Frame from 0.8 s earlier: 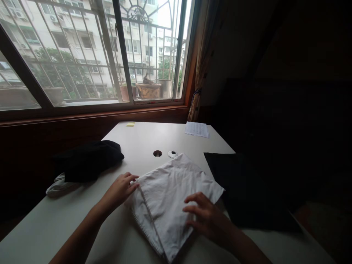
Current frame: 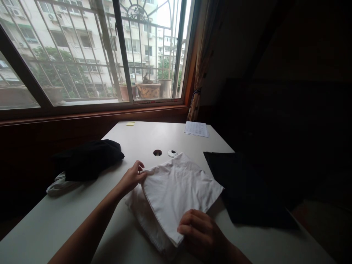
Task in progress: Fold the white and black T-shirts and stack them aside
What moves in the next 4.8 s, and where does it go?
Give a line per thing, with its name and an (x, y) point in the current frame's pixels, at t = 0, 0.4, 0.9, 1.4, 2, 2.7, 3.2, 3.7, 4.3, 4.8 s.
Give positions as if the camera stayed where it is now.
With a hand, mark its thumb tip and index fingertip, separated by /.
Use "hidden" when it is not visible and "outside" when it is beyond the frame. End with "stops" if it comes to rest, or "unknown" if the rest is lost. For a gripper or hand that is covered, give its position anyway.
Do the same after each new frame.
white T-shirt: (175, 198) (175, 200) (175, 196) (169, 204) (169, 202) (169, 202) (170, 201) (167, 203) stops
left hand: (147, 173)/(144, 170) (147, 177)/(146, 171) (146, 169)/(145, 163) (131, 182)/(135, 175) (162, 184)/(162, 171) (141, 184)/(143, 172) (135, 185)/(137, 175) (135, 191)/(137, 181) (140, 197)/(144, 181) (147, 183)/(141, 168)
right hand: (186, 235)/(179, 236) (179, 247)/(176, 244) (190, 228)/(183, 227) (164, 248)/(165, 246) (182, 180)/(180, 169) (195, 174)/(194, 167) (205, 186)/(206, 184) unknown

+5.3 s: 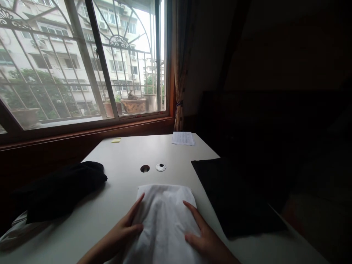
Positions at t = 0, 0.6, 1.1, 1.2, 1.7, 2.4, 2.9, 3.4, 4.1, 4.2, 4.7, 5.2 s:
white T-shirt: (163, 231) (248, 207) (239, 191) (240, 191) (239, 192) (227, 185) stops
left hand: (144, 226)/(144, 195) (209, 197)/(196, 167) (212, 178)/(195, 161) (208, 179)/(194, 162) (218, 199)/(202, 179) (228, 223)/(230, 202) (228, 229)/(227, 203) (229, 228)/(222, 200) (219, 216)/(221, 204) (223, 221)/(225, 208) (224, 223)/(227, 208) (199, 196)/(203, 200)
right hand: (188, 239)/(185, 201) (258, 188)/(251, 169) (245, 170)/(245, 162) (252, 182)/(250, 172) (265, 192)/(264, 187) (236, 192)/(230, 181) (218, 167)/(218, 160) (217, 162)/(218, 158) (189, 170)/(187, 162) (186, 171)/(183, 163) (221, 160)/(222, 156) (206, 196)/(201, 182)

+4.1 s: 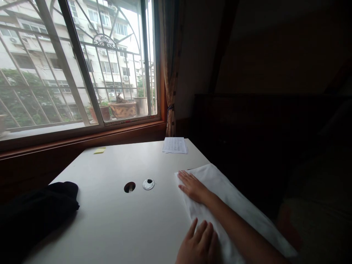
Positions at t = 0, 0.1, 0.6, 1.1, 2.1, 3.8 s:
black T-shirt with pink lettering: (36, 216) (36, 216) (36, 216) (36, 216) (17, 229) (154, 236)
left hand: (216, 251)/(217, 233) (220, 259)/(223, 240) (221, 263)/(225, 241) (191, 229)/(195, 236) (6, 228)/outside outside
right hand: (180, 186)/(178, 175) (177, 189)/(174, 178) (215, 172)/(215, 166) (199, 221)/(193, 203) outside/(164, 257) (186, 237)/(185, 223)

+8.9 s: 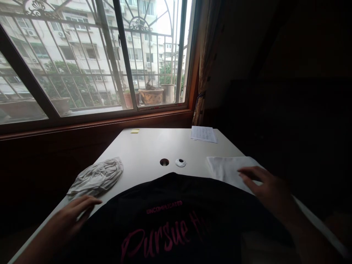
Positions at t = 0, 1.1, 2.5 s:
black T-shirt with pink lettering: (171, 227) (170, 230) (163, 230)
left hand: (103, 210)/(109, 206) (114, 218)/(116, 213) (129, 196)/(128, 199)
right hand: (240, 176)/(238, 173) (213, 194)/(211, 195) (203, 196)/(207, 203)

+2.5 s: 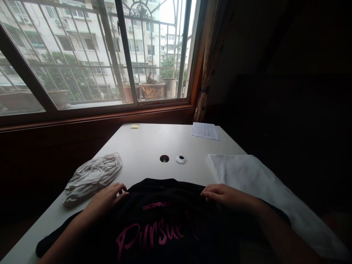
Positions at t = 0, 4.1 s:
black T-shirt with pink lettering: (162, 227) outside
right hand: (205, 194)/(208, 202) outside

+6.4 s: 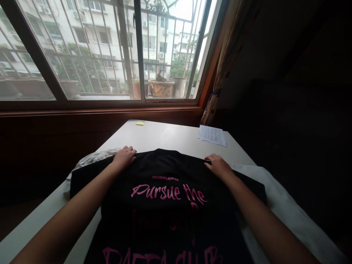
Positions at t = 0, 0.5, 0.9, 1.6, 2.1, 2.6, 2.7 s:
left hand: (134, 157)/(135, 155) (134, 148)/(136, 148) (152, 155)/(152, 152) (156, 155)/(155, 148) unknown
right hand: (206, 163)/(205, 160) (202, 155)/(202, 156) (182, 159)/(180, 155) (178, 158)/(178, 150) (217, 160)/(217, 157) (243, 171)/(246, 169) unknown

